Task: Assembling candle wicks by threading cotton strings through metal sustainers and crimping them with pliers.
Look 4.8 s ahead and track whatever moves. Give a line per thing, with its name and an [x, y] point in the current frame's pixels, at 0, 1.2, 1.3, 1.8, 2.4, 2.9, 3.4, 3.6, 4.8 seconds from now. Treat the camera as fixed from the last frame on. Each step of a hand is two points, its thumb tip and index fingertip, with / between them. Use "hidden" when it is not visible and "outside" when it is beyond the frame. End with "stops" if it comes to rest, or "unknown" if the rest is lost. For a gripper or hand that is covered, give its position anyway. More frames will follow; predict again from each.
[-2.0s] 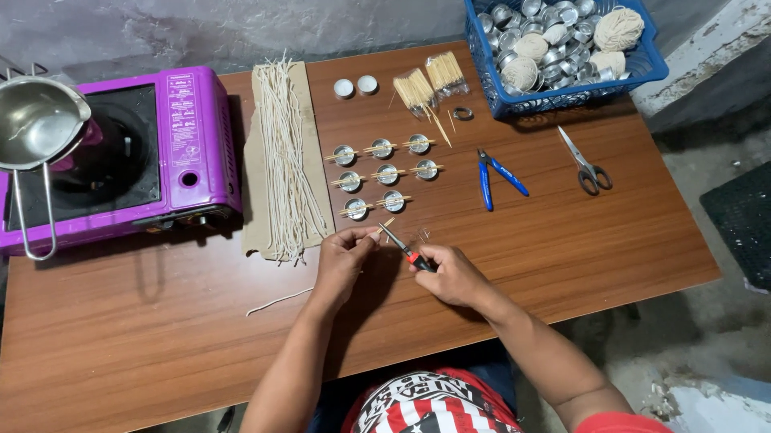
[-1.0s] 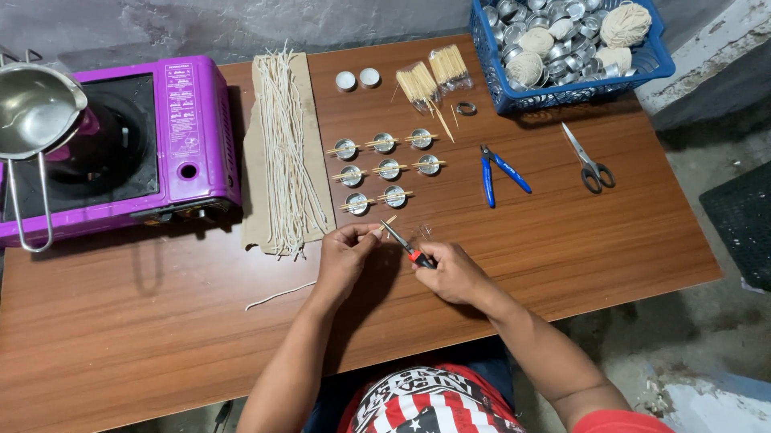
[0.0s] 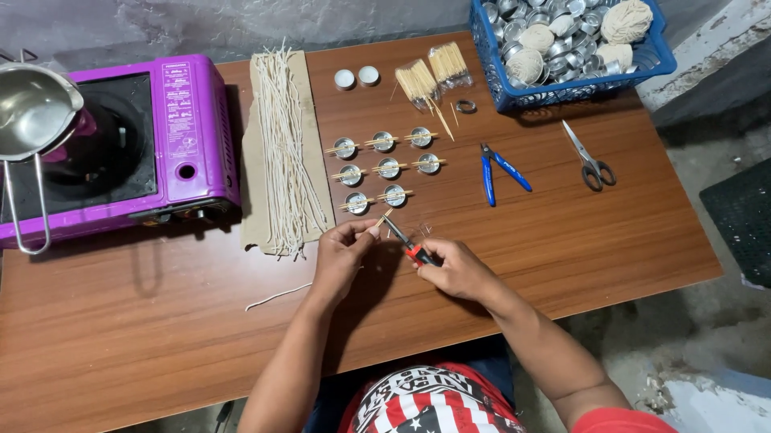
red and black needle-nose pliers: [412, 249] [495, 193] [502, 192] [504, 192] stops
bound pair of wooden toothpicks: [381, 220] [380, 223] [382, 223] [384, 226] [392, 229] [399, 238] [400, 232] [399, 236] [415, 219]
left hand: [379, 231]/[378, 221] [375, 230]/[377, 217] [375, 229]/[376, 217] [379, 232]/[384, 222] [378, 233]/[385, 227] [396, 243]/[394, 238] [383, 237]/[385, 232] [386, 239]/[386, 231] [391, 235]/[382, 235]
right hand: [420, 273]/[419, 271] [484, 211]/[501, 190] [491, 209]/[509, 188] [490, 208]/[504, 189] [402, 227]/[401, 227] [409, 237]/[407, 238] [411, 229]/[410, 230] [406, 236]/[403, 234] [426, 219]/[425, 219]

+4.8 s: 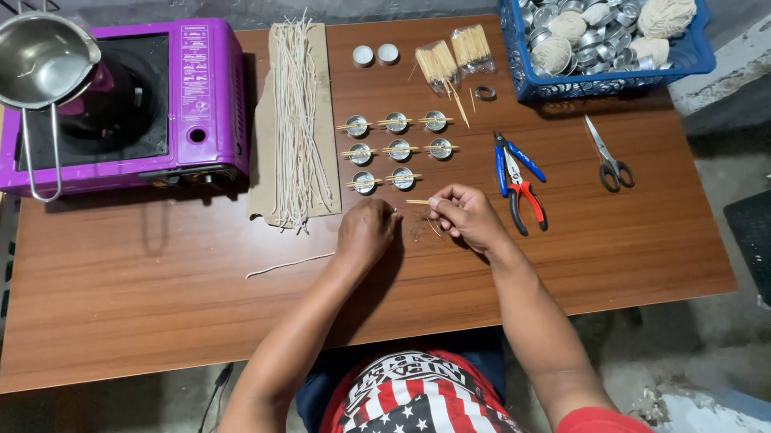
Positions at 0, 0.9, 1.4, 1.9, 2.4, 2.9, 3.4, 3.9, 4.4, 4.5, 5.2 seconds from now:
bound pair of wooden toothpicks: [422, 202] [402, 212] [403, 214] [404, 216] [404, 220] [403, 229] [403, 227] [403, 230] stops
left hand: [396, 217]/[388, 216] [378, 210]/[381, 202] [380, 213]/[377, 204] [383, 217]/[379, 205] [388, 224]/[381, 209] [395, 238]/[386, 217] [390, 232]/[375, 218] [395, 235]/[370, 223] [390, 231]/[371, 216] stops
right hand: [433, 203]/[432, 203] [413, 211]/[412, 211] [412, 212]/[412, 215] [414, 213]/[414, 215] [414, 216]/[414, 219] [415, 225]/[418, 227] [414, 224]/[417, 225] [415, 226]/[420, 227] [412, 225]/[418, 226] stops

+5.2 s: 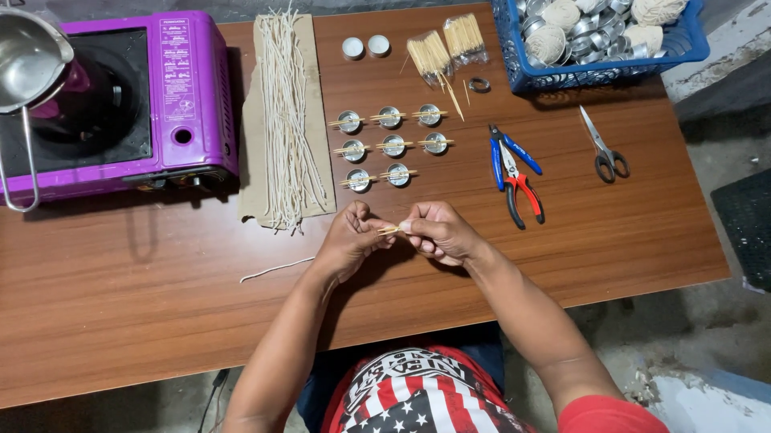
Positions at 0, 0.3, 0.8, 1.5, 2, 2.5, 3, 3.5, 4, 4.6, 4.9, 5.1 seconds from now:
left hand: [388, 233]/[362, 214] [389, 233]/[365, 215] [390, 228]/[379, 212] [388, 232]/[387, 225] [389, 233]/[388, 229] [390, 230]/[389, 226] [392, 231]/[390, 228] [388, 227]/[386, 224] [388, 228]/[387, 224] [394, 228]/[394, 225] [384, 229]/[387, 213] [388, 232]/[391, 216]

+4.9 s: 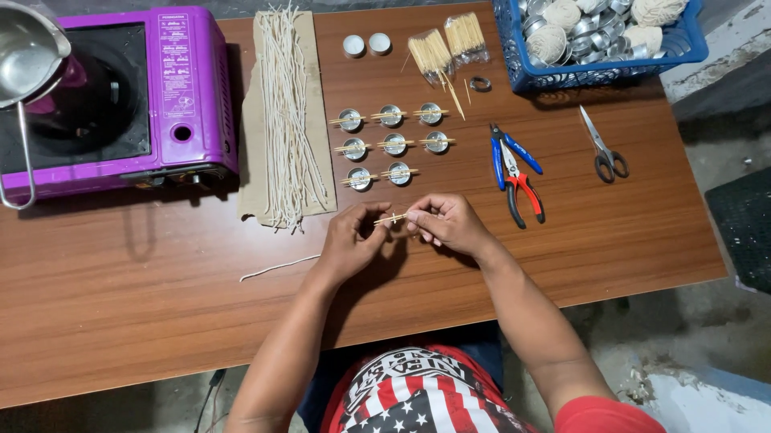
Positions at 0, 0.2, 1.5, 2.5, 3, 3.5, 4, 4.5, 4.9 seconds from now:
left hand: [385, 227]/[388, 211] [389, 230]/[392, 214] [381, 218]/[383, 216] [383, 217]/[382, 215] [384, 220]/[386, 212] [385, 217]/[387, 214] [394, 219]/[389, 198] [397, 219]/[388, 191] [388, 220]/[388, 209]

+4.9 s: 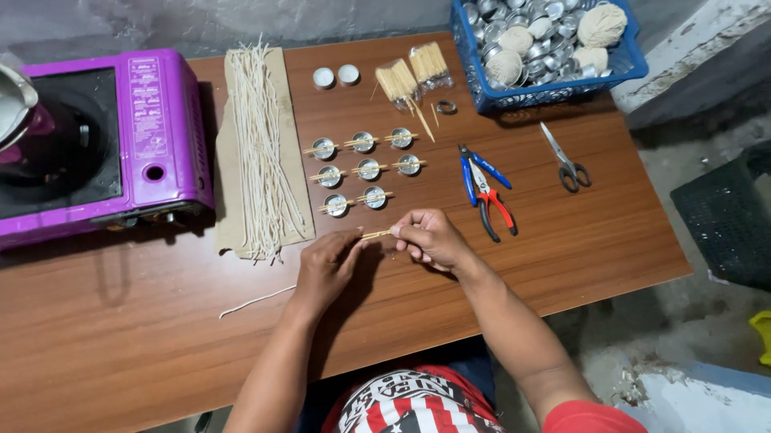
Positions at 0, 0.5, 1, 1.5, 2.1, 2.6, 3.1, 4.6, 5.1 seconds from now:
aluminium tealight cup: hidden hidden hidden hidden hidden hidden [499, 23] [421, 191] [416, 188]
right hand: [396, 231]/[395, 232] [393, 237]/[395, 238] [486, 89]/[482, 86] [490, 44]/[480, 26] [491, 55]/[475, 34] [488, 44]/[482, 42] [503, 23]/[497, 28] [425, 187]/[426, 190] [422, 185]/[424, 183]

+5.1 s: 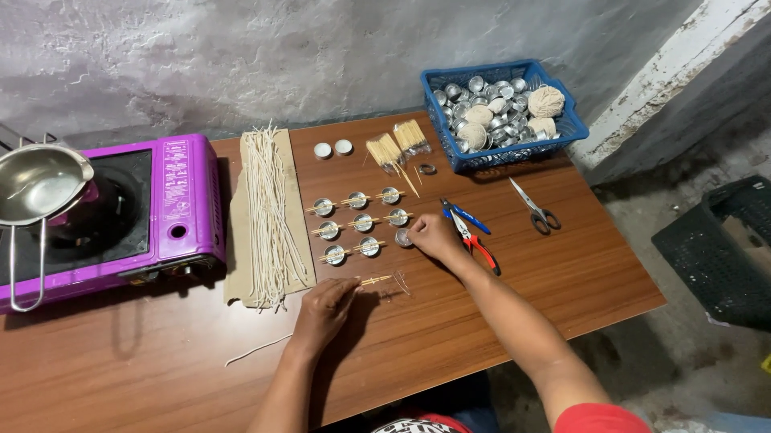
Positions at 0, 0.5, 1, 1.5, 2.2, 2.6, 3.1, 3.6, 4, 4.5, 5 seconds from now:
bound pair of wooden toothpicks: [376, 279] [375, 280] [376, 279] [376, 279] [376, 278] [375, 277] [375, 279] [383, 268] [406, 237] stops
short white wick piece: [373, 280] [374, 281] [375, 280] [375, 280] [375, 279] [374, 278] [373, 279] [382, 268] [405, 238] stops
right hand: [410, 236]/[412, 234] [410, 238]/[413, 236] [410, 238]/[413, 236] [413, 236]/[414, 235] [414, 235]/[417, 232] [392, 268]/[391, 270] [391, 274]/[391, 273] [401, 263]/[400, 263] [423, 233]/[422, 234] stops

